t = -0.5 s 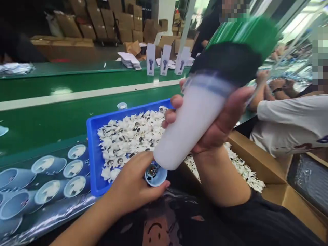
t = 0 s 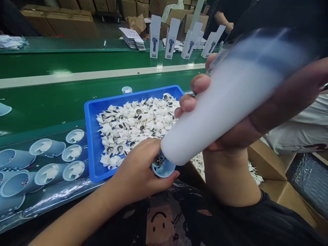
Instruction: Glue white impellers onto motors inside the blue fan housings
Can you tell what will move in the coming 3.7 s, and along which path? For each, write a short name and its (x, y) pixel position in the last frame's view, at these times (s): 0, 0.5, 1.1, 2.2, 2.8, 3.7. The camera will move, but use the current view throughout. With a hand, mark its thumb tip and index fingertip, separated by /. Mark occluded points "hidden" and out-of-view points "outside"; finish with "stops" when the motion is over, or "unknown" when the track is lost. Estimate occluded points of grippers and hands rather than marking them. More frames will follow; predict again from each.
white glue dispenser with green top: (241, 92) (236, 94) (231, 96) (248, 102) (197, 88) (197, 88)
light blue fan housing: (163, 165) (164, 167) (160, 165) (115, 149) (120, 153) (114, 165)
left hand: (174, 168)/(171, 155) (175, 174)/(172, 156) (171, 174)/(169, 154) (120, 150)/(114, 133) (123, 158)/(123, 138) (120, 163)/(118, 152)

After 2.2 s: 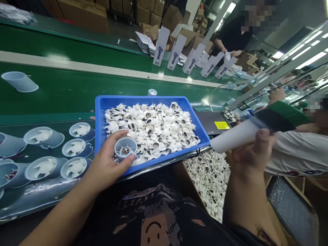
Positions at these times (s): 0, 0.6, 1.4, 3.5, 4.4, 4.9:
white glue dispenser with green top: (259, 127) (227, 108) (227, 108) (305, 127) (275, 132) (260, 135)
light blue fan housing: (126, 150) (133, 153) (129, 166) (104, 93) stops
light blue fan housing: (19, 82) (19, 82) (19, 82) (105, 158) (177, 171) (129, 160)
white plastic impeller: hidden hidden (131, 166) (104, 92) stops
left hand: (134, 151)/(128, 132) (137, 160)/(135, 139) (135, 166)/(134, 153) (104, 173)/(110, 135) (195, 182)/(187, 164) (146, 166)/(140, 145)
right hand: (263, 133)/(271, 124) (153, 132)/(154, 129) (125, 171)/(123, 165) (240, 120)/(222, 110) unknown

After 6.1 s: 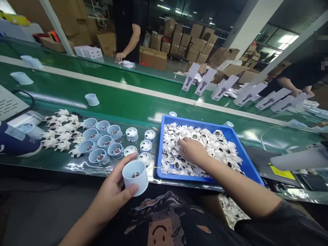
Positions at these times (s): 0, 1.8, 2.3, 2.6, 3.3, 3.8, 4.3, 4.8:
white glue dispenser with green top: (302, 159) hidden outside outside outside outside (301, 155) (301, 155)
light blue fan housing: (135, 178) (153, 113) stops
light blue fan housing: (92, 100) (92, 100) (123, 119) (148, 134) (248, 196) (228, 190) (186, 161) (186, 163)
white plastic impeller: (180, 145) (148, 110) (148, 110) (148, 110) (148, 110) hidden hidden hidden
left hand: (138, 180)/(136, 157) (120, 129)/(117, 126) unknown

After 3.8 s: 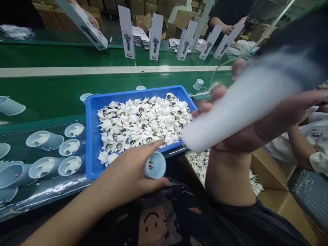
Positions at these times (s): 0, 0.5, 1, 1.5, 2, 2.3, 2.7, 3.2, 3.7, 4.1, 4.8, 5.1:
white glue dispenser with green top: (256, 96) (220, 92) (220, 92) (220, 92) (220, 92) (220, 92) (220, 92) (240, 95) (231, 114) hidden (241, 89) (195, 113)
light blue fan housing: (155, 165) (113, 151) (94, 159) (105, 162) (100, 169) (83, 159) (42, 95) (80, 95) stops
light blue fan housing: (10, 106) (10, 106) (10, 106) (10, 106) (10, 106) (10, 106) (10, 106) (34, 99) outside (145, 166) (140, 164) (61, 181)
white plastic impeller: hidden hidden hidden (127, 147) (114, 168) (100, 158) (62, 98) (74, 99) (74, 99) (74, 99) hidden hidden
left hand: (162, 177)/(162, 144) (127, 154)/(121, 140) (117, 162)/(109, 144) (127, 169)/(124, 142) (125, 165)/(121, 150) (116, 165)/(107, 143) (69, 101)/(62, 96) (54, 93)/(46, 96) outside (159, 175)/(159, 148) (152, 177)/(147, 143) (83, 180)/(79, 159)
right hand: (303, 93)/(229, 67) (192, 122)/(196, 111) (174, 118)/(172, 120) (128, 152)/(125, 142) (113, 170)/(109, 164) (138, 167)/(139, 175) (163, 155)/(160, 161) (251, 91)/(233, 91) (265, 101)/(229, 90) unknown

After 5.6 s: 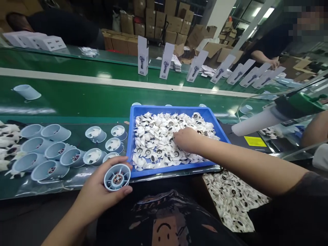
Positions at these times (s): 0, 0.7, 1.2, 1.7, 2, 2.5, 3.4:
light blue fan housing: (117, 178) (115, 176) (122, 175) (127, 174) (133, 173) (134, 177) (115, 196)
white plastic impeller: hidden (167, 137) (124, 175) (129, 174) (134, 173) (135, 175) (145, 161)
left hand: (133, 182)/(125, 161) (129, 181)/(127, 160) (130, 175)/(135, 161) (135, 169)/(134, 160) (138, 170)/(138, 160) (139, 171)/(138, 161) (127, 208)/(133, 168)
right hand: (177, 147)/(177, 142) (169, 143)/(166, 140) (133, 176)/(121, 170) (121, 178)/(114, 157) (126, 177)/(118, 162) (127, 181)/(129, 156) (153, 160)/(141, 159)

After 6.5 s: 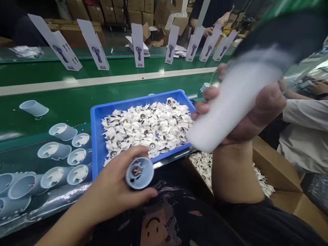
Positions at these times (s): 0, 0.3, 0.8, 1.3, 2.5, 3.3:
white glue dispenser with green top: (246, 85) (232, 92) (227, 97) (233, 111) stops
light blue fan housing: (140, 173) (167, 167) (158, 162) (68, 198) (81, 191) (77, 207)
white plastic impeller: hidden hidden hidden hidden (100, 186) (94, 198)
left hand: (156, 183)/(154, 150) (179, 177)/(173, 161) (169, 178)/(168, 148) (85, 186)/(81, 173) (111, 179)/(110, 170) (108, 188)/(98, 181)
right hand: (271, 92)/(224, 73) (209, 66)/(154, 105) (244, 47)/(190, 72) (180, 128)/(180, 112) (106, 187)/(94, 183) (80, 237)/(80, 181)

